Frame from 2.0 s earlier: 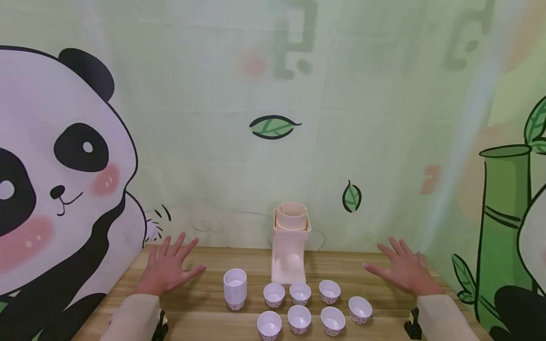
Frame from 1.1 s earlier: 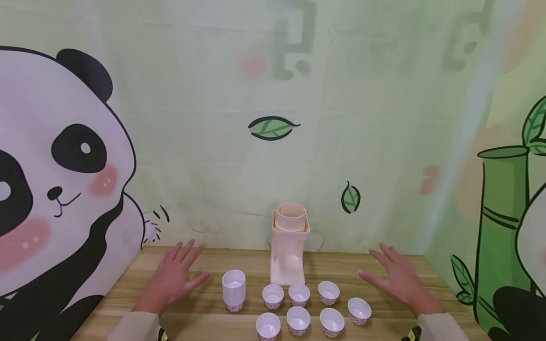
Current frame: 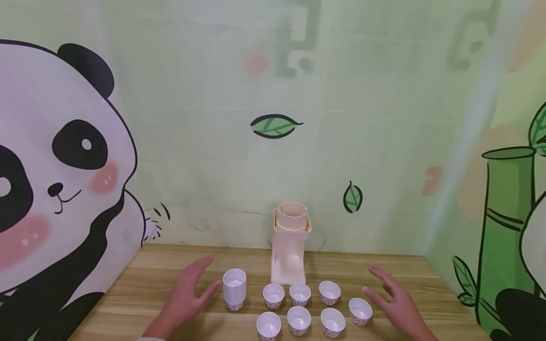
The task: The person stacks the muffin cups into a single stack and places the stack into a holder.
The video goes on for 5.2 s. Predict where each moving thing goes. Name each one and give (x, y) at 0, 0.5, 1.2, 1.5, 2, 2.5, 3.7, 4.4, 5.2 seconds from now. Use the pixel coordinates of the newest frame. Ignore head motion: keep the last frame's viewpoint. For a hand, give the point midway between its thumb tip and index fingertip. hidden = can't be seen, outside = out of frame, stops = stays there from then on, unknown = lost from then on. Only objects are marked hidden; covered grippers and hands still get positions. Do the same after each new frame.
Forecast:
white patterned muffin cup: (360, 311) (360, 311) (360, 311) (361, 310) (360, 310) (360, 311) (349, 297) (326, 290) (301, 288)
left hand: (217, 262) (223, 265) (229, 269) (231, 269) stops
right hand: (356, 268) (356, 277) (348, 294) (348, 296) (348, 297) (348, 297) (338, 285) (318, 278) (295, 276)

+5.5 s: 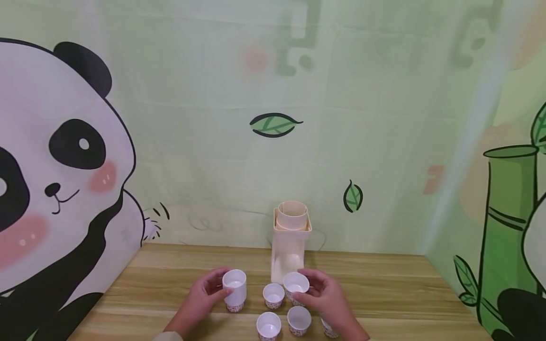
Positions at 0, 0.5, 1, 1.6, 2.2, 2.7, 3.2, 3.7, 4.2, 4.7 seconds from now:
white patterned muffin cup: (296, 285) (284, 283) (273, 279) (257, 271) (242, 271) (238, 270) (236, 271) (235, 275) stops
right hand: (290, 274) (280, 272) (269, 268) (255, 261) (240, 259) (237, 259) (235, 259) (235, 264) stops

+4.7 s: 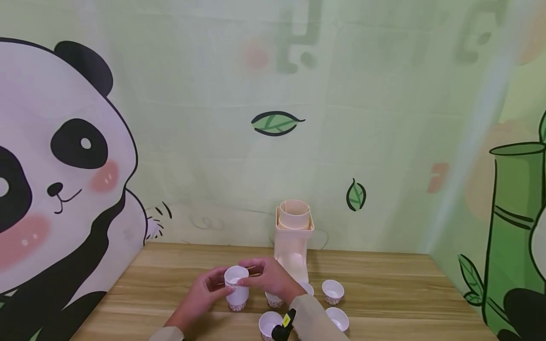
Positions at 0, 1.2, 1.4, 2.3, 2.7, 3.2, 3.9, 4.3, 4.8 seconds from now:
right hand: (237, 265) (237, 267) (237, 267) (240, 267) (254, 265) (272, 266) (298, 274) (312, 278) (326, 287)

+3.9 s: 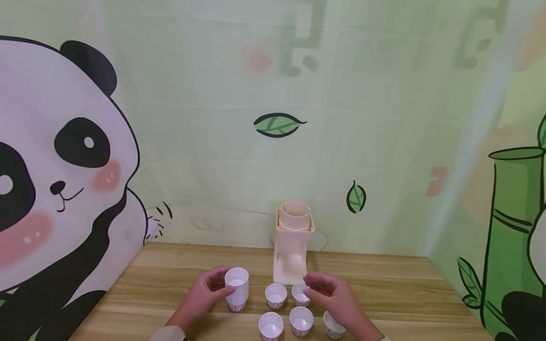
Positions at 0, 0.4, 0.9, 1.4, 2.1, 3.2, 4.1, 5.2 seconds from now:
white patterned muffin cup: (333, 326) (333, 326) (333, 326) (333, 326) (336, 323) (336, 322) (331, 311) (297, 290)
right hand: (299, 274) (312, 279) (326, 288) (327, 299) (326, 306) (325, 309) (320, 299) (290, 278)

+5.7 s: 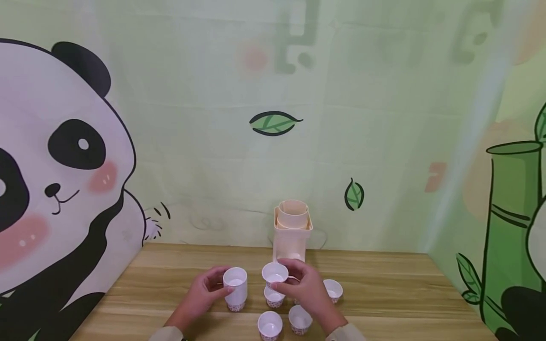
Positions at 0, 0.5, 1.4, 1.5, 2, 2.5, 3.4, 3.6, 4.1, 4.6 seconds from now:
white patterned muffin cup: (275, 276) (260, 265) (243, 266) (243, 266) (239, 268) (237, 268) (235, 275) stops
right hand: (272, 264) (257, 255) (243, 255) (242, 255) (238, 256) (237, 257) (235, 263) stops

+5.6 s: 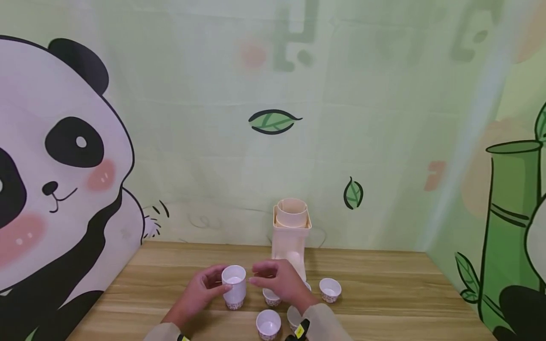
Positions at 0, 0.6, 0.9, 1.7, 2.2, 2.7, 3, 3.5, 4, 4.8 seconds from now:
white patterned muffin cup: (294, 318) (294, 318) (294, 318) (294, 318) (298, 317) (298, 318) (298, 317) (299, 316) (295, 307) (278, 291)
right hand: (250, 266) (273, 268) (279, 274) (293, 295) (292, 303) (293, 305) (292, 306) (292, 303) (290, 294) (274, 279)

